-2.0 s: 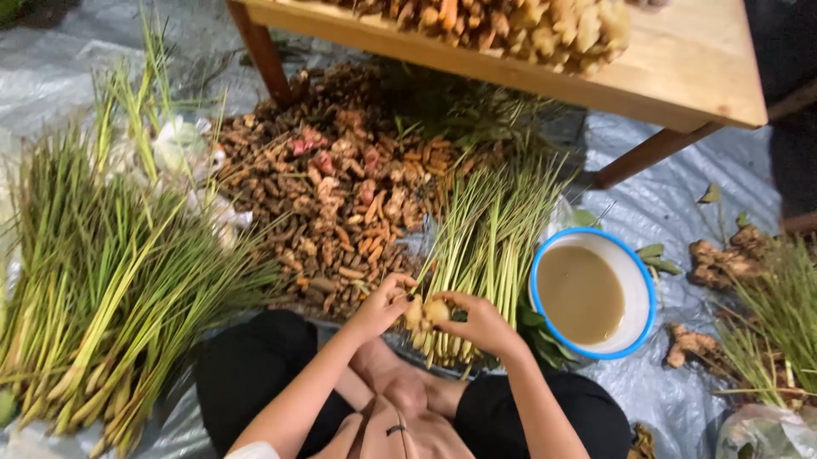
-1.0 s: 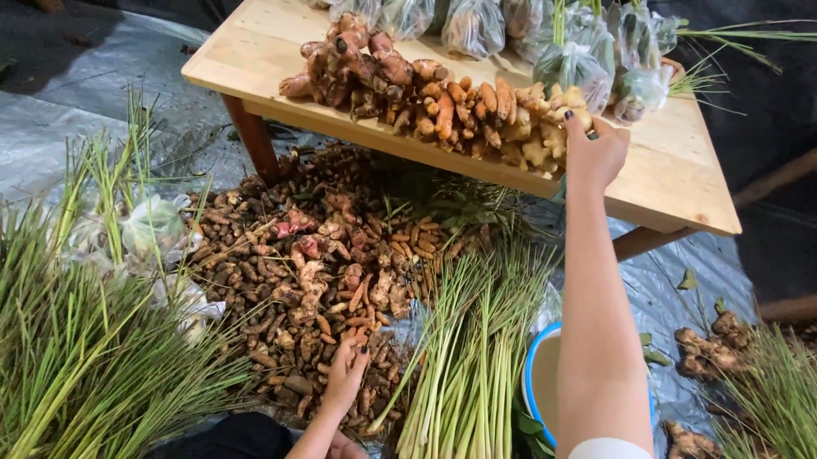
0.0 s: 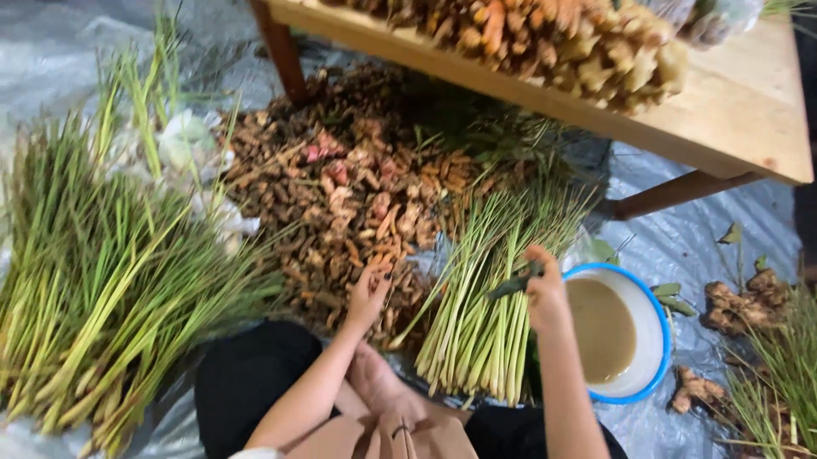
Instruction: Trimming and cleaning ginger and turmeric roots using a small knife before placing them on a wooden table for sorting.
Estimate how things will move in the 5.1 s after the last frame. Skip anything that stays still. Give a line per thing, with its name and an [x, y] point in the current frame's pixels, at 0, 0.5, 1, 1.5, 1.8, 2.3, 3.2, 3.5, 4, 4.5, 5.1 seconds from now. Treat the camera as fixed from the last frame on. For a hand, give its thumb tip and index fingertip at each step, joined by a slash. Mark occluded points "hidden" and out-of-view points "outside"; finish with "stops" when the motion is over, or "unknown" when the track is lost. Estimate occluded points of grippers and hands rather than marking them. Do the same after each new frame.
dark green scouring pad: [514, 283] [488, 326] [498, 340] [497, 326] [490, 333] [491, 335] [463, 332] [462, 329] [461, 329] [461, 309] [436, 295]
small tan root piece: hidden hidden hidden hidden hidden hidden [423, 295] [400, 275] hidden hidden hidden
knobby orange-brown root: hidden hidden hidden hidden hidden hidden hidden hidden [318, 200] [375, 234] [408, 303]
left hand: [389, 274]/[390, 271] [341, 260]/[341, 261] [340, 265]/[339, 269] [361, 277]/[357, 274] [361, 258]/[365, 249] [357, 226]/[354, 215] [420, 305]/[419, 300] [400, 288]/[396, 282] [339, 212]/[327, 193] [363, 248]/[367, 227] [406, 310]/[412, 291]
right hand: [526, 292]/[530, 248] [503, 329]/[504, 328] [499, 339]/[506, 330] [497, 341]/[504, 319] [494, 333]/[499, 328] [494, 333]/[495, 327] [466, 327]/[469, 323] [469, 325]/[472, 315] [467, 322]/[469, 317] [465, 314]/[474, 301] [429, 305]/[444, 277]

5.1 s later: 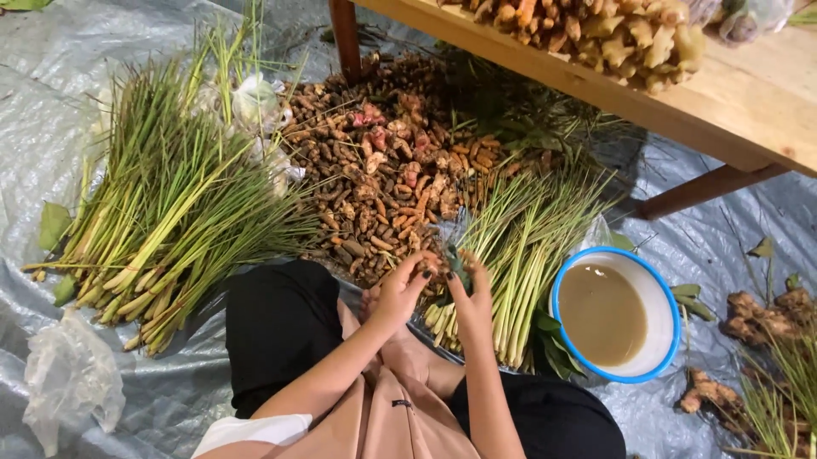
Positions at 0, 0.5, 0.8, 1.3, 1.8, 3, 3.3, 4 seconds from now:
dark green scouring pad: [458, 268] [459, 271] [450, 269] [440, 279] [461, 257] [440, 294] [443, 301] [441, 292]
knobby orange-brown root: [431, 264] [425, 259] [420, 257] [427, 265] [432, 276] [428, 304] [433, 309] [429, 280]
left hand: [429, 269]/[437, 254] [431, 266]/[431, 251] [427, 261]/[427, 250] [429, 264]/[428, 273] [423, 253]/[417, 252] [424, 264]/[447, 284] [441, 281]/[438, 304] [437, 258]/[431, 274]
right hand: [451, 274]/[468, 253] [455, 279]/[456, 269] [444, 280]/[451, 267] [440, 284]/[446, 288] [463, 266]/[461, 241] [456, 299]/[446, 278] [457, 279]/[450, 286] [438, 299]/[446, 279]

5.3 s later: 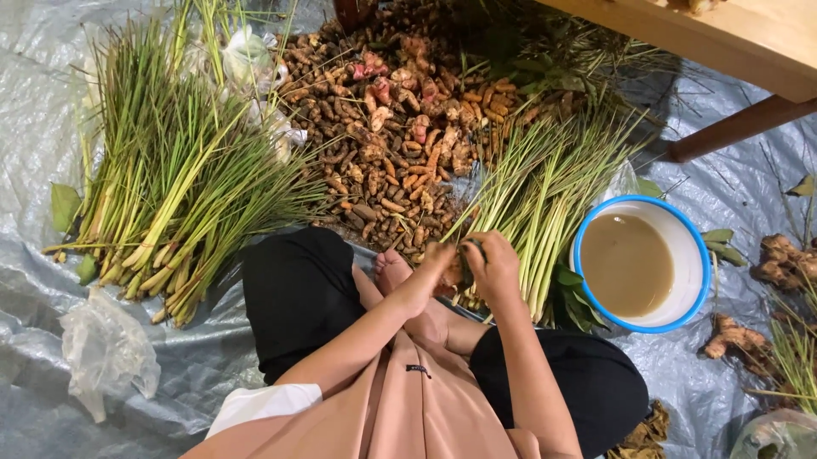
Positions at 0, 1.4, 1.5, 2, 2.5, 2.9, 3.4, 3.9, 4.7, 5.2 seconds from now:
dark green scouring pad: [467, 255] [477, 256] [486, 259] [477, 261] [478, 259] [463, 252] [451, 256] [454, 278] [468, 257] [478, 243]
knobby orange-brown root: [449, 268] [458, 247] [461, 248] [463, 256] [465, 265] [466, 272] [441, 274] [440, 274] [480, 282] [467, 259]
left hand: [453, 241]/[454, 250] [448, 259]/[443, 265] [451, 257]/[446, 265] [456, 266]/[457, 266] [464, 275]/[457, 285] [459, 268]/[451, 271] [438, 252]/[435, 249] [436, 250]/[438, 262] [473, 283]/[466, 283] [464, 263]/[466, 269]
right hand: [466, 241]/[465, 239] [465, 260]/[471, 273] [485, 261]/[483, 261] [484, 259]/[484, 244] [491, 245]/[486, 247] [478, 265]/[474, 246] [462, 279]/[449, 257] [442, 281]/[457, 279] [523, 238]/[507, 277] [479, 270]/[475, 239]

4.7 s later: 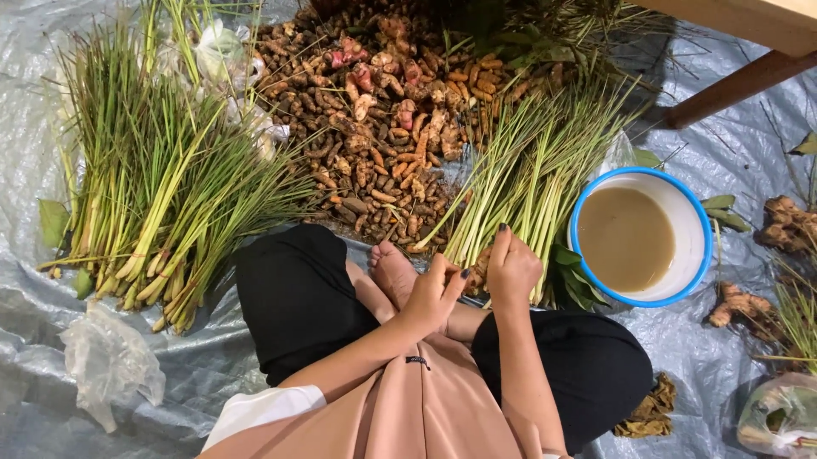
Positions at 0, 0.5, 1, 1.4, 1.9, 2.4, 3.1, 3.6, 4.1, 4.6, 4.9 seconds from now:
dark green scouring pad: [455, 248] [463, 234] [475, 250] [482, 226] [483, 234] [483, 242] [450, 243] [448, 269] [454, 295] [487, 248] [478, 278]
knobby orange-brown root: [470, 273] [455, 250] [449, 255] [449, 237] [465, 249] [450, 250] [433, 242] [444, 251] [455, 264] [466, 262] [468, 258]
left hand: [462, 274]/[456, 275] [451, 254]/[454, 260] [439, 248]/[428, 236] [449, 264]/[445, 250] [460, 250]/[449, 215] [433, 232]/[449, 229] [420, 224]/[438, 240] [436, 234]/[450, 250] [468, 263]/[475, 250] [459, 259]/[452, 273] [456, 255]/[450, 260]
right hand: [511, 225]/[497, 265] [466, 261]/[460, 229] [460, 259]/[470, 258] [465, 260]/[475, 232] [493, 248]/[476, 262] [510, 255]/[485, 244] [456, 260]/[453, 241] [460, 256]/[448, 255] [468, 245]/[452, 264] [501, 247]/[490, 258] [487, 246]/[479, 258]

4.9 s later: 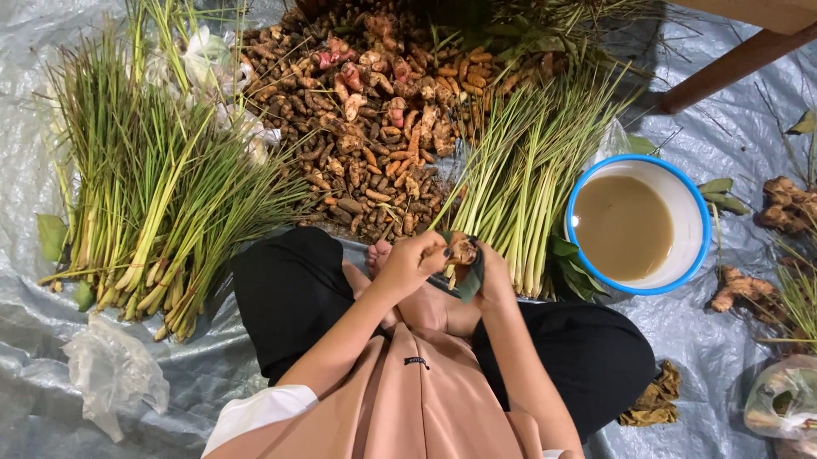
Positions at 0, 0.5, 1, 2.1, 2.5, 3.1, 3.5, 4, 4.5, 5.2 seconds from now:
dark green scouring pad: [471, 272] [461, 260] [443, 245] [446, 247] [448, 249] [459, 254] [452, 242] [451, 264] [451, 281] [472, 254]
knobby orange-brown root: [458, 252] [449, 236] [438, 259] [433, 269] [437, 269] [441, 264] [435, 265] [434, 280] [433, 296] [448, 270]
left hand: [445, 250]/[440, 255] [451, 250]/[447, 232] [441, 246]/[440, 265] [430, 246]/[429, 259] [434, 246]/[433, 267] [440, 243]/[437, 270] [427, 234]/[437, 253] [454, 247]/[442, 265] [446, 259]/[442, 281] [447, 243]/[445, 282]
right hand: [479, 239]/[471, 252] [480, 232]/[466, 242] [455, 250]/[440, 225] [449, 248]/[453, 244] [461, 230]/[459, 228] [477, 226]/[471, 237] [467, 251]/[459, 232] [461, 233]/[453, 244] [450, 264]/[457, 258] [479, 229]/[473, 243]

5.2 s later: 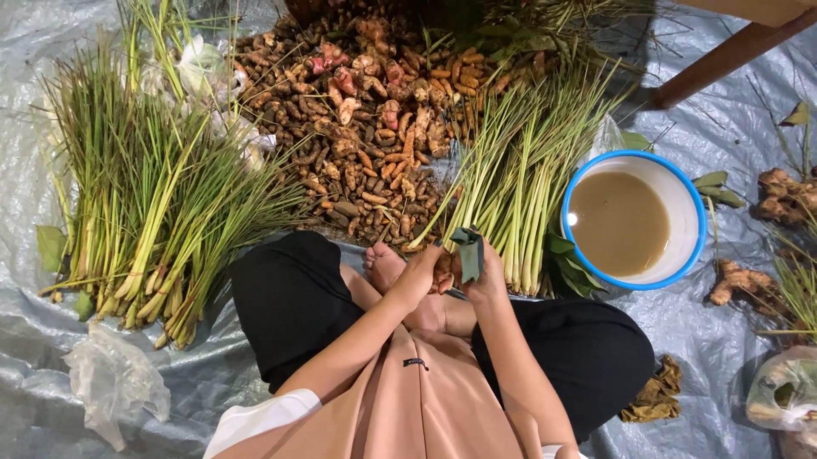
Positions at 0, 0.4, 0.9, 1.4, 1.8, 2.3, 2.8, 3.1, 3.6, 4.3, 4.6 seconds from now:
dark green scouring pad: [468, 252] [478, 260] [464, 262] [467, 254] [451, 255] [437, 261] [429, 269] [473, 256] [486, 228] [450, 254] [450, 250]
knobby orange-brown root: [446, 269] [441, 265] [445, 287] [447, 256] [437, 242] [430, 235] [423, 233] [451, 251] [457, 246] [435, 252] [435, 249]
left hand: [443, 242]/[443, 282] [442, 238]/[443, 261] [458, 253]/[445, 276] [438, 235]/[455, 248] [431, 234]/[434, 229] [424, 225]/[431, 236] [409, 223]/[419, 210] [425, 227]/[446, 222] [437, 243]/[446, 251] [427, 243]/[430, 248] [436, 244]/[438, 257]
right hand: [475, 227]/[470, 241] [502, 246]/[478, 228] [481, 236]/[462, 240] [479, 249]/[472, 235] [443, 264]/[445, 245] [432, 272]/[435, 255] [420, 281]/[425, 259] [469, 260]/[467, 242] [490, 246]/[487, 228] [447, 265]/[453, 238] [455, 257]/[452, 236]

